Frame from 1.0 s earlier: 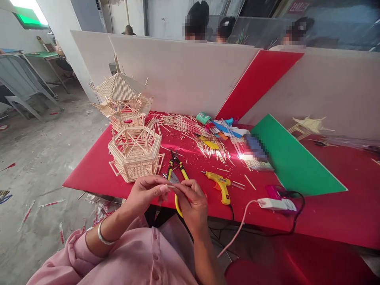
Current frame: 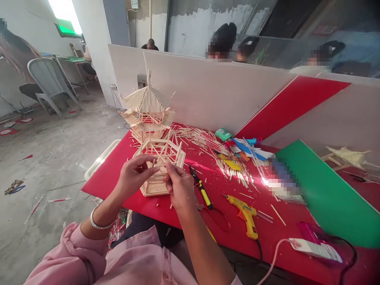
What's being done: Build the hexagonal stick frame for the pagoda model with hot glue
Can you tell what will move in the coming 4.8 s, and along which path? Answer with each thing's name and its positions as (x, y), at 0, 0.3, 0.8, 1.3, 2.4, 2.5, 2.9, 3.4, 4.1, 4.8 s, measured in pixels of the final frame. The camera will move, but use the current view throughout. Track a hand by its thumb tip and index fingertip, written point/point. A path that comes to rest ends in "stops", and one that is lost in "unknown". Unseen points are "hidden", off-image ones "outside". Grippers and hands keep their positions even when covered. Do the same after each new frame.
short wooden stick: (160, 165) (160, 162) (161, 161) (161, 161) (164, 176) (171, 180) (172, 202) (163, 198) (163, 200) (163, 202)
thin wooden stick: hidden hidden hidden hidden hidden hidden hidden hidden (178, 185) (172, 195)
left hand: (159, 168)/(157, 161) (160, 165)/(159, 161) (161, 165)/(158, 162) (160, 163)/(156, 163) (165, 179)/(166, 180) (171, 181)/(171, 183) (167, 204)/(171, 207) (160, 200)/(159, 202) (179, 195)/(179, 198) (150, 201)/(150, 206)
right hand: (167, 161)/(163, 170) (165, 157)/(162, 166) (166, 154)/(163, 164) (165, 155)/(163, 164) (169, 177)/(163, 184) (175, 181)/(167, 185) (221, 207)/(215, 200) (198, 206)/(195, 202) (208, 192)/(206, 187) (176, 192)/(170, 194)

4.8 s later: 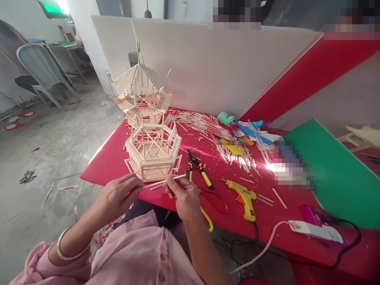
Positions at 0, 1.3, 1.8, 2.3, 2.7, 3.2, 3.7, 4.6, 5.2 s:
thin wooden stick: (164, 180) (142, 154) (144, 153) (154, 162) (186, 195) (186, 193) (185, 196) (177, 200) (176, 200)
scissors with yellow and red handles: (206, 206) (206, 206) (206, 206) (206, 206) (206, 206) (203, 203) (214, 235) (198, 230) (195, 230)
left hand: (141, 186)/(142, 191) (142, 154)/(142, 153) (143, 153)/(143, 154) (136, 168)/(144, 167) (181, 198)/(183, 203) (190, 196)/(189, 197) (188, 197)/(189, 197) (183, 200)/(182, 204) (179, 200)/(179, 201)
right hand: (168, 178)/(164, 180) (185, 175)/(201, 164) (183, 163)/(189, 153) (180, 166)/(180, 158) (201, 197)/(202, 189) (204, 204)/(206, 186) (197, 227)/(201, 214) (184, 224)/(186, 210) (183, 221)/(184, 216)

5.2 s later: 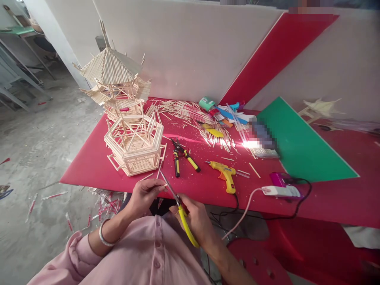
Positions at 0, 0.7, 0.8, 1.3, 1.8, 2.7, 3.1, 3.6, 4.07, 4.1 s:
thin wooden stick: (163, 186) (162, 184) (161, 183) (152, 179) (140, 173) (132, 143) stops
scissors with yellow and red handles: (182, 210) (182, 209) (186, 199) (176, 177) (180, 170) (173, 179) stops
left hand: (166, 186)/(167, 187) (164, 183)/(167, 187) (162, 182)/(166, 183) (150, 180)/(157, 177) (131, 178)/(138, 175) (113, 151)/(118, 154) (113, 146)/(117, 151) (114, 147)/(117, 150) (120, 145)/(123, 143) (120, 145)/(123, 143)
right hand: (172, 205)/(173, 201) (173, 200)/(176, 195) (178, 194)/(184, 186) (173, 177)/(181, 169) (184, 172)/(187, 163) (147, 140)/(156, 142) (141, 139)/(157, 137) (140, 134)/(155, 133) stops

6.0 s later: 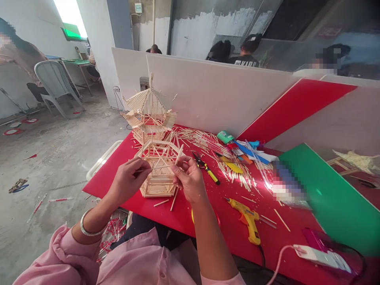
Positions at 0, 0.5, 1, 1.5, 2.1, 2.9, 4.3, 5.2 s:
thin wooden stick: (162, 166) (195, 213) (201, 201) (207, 193) (213, 203) (213, 210) (205, 220) hidden
black and yellow cutting pliers: (204, 165) (204, 165) (204, 166) (239, 235) (216, 239) (215, 238) (222, 258) (231, 233)
left hand: (148, 168)/(148, 172) (189, 213)/(182, 216) (198, 205)/(189, 206) (201, 196)/(194, 199) (209, 206)/(198, 207) (202, 212)/(195, 225) (207, 225)/(198, 235) (207, 185)/(205, 168)
right hand: (172, 163)/(180, 161) (201, 214)/(206, 205) (198, 175)/(205, 171) (221, 252)/(209, 232) (209, 251)/(198, 219) (213, 251)/(206, 229) outside/(208, 269) (228, 263)/(216, 238)

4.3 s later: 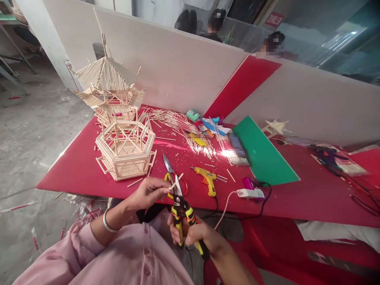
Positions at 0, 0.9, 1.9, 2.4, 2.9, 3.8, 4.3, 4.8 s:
thin wooden stick: (171, 187) hidden (142, 178) (150, 175) (152, 175) (154, 173) (155, 175) (155, 176)
scissors with yellow and red handles: (173, 176) (173, 176) (173, 176) (169, 175) (171, 179) (171, 195) (172, 197) (174, 194)
black and yellow cutting pliers: (183, 212) (192, 192) (168, 147) (171, 150) stops
left hand: (171, 190)/(166, 200) (175, 159)/(173, 145) (142, 180)/(143, 188) (149, 179)/(151, 184) (152, 176)/(153, 178) (154, 174)/(157, 178) (154, 175)/(159, 175) (155, 176)/(157, 178)
right hand: (188, 242)/(175, 224) (190, 214)/(182, 199) (164, 150)/(173, 142) (171, 190)/(175, 175) (173, 187)/(176, 172) (164, 195)/(165, 183) (165, 197)/(167, 185) (169, 190)/(172, 182)

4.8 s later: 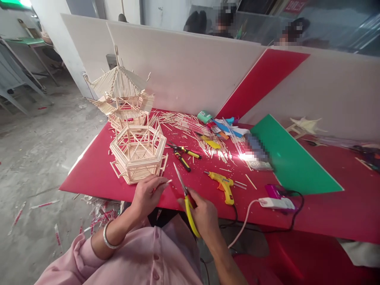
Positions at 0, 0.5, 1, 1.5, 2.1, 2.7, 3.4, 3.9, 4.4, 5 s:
thin wooden stick: (167, 182) (153, 177) (147, 185) hidden hidden (145, 144) (146, 143) (147, 143) (146, 143) (142, 139)
scissors with yellow and red handles: (188, 202) (183, 190) (182, 193) stops
yellow hot glue gun: (224, 184) (224, 184) (222, 182) (232, 184) (217, 183) (204, 184) (193, 179) (187, 174) (182, 168) (167, 158)
left hand: (167, 181)/(169, 184) (144, 179)/(149, 178) (140, 185)/(144, 188) (138, 186)/(141, 185) (142, 190)/(144, 195) (138, 146)/(141, 149) (138, 148)/(138, 151) (139, 149)/(138, 152) (139, 150)/(139, 154) (140, 144)/(137, 142)
right hand: (181, 196)/(184, 188) (189, 190)/(189, 183) (225, 193)/(230, 188) (228, 194)/(231, 192) (212, 194)/(210, 192) (195, 196)/(197, 189) (187, 192)/(189, 183) (181, 184)/(186, 180) (178, 178)/(182, 174) (155, 165)/(171, 160)

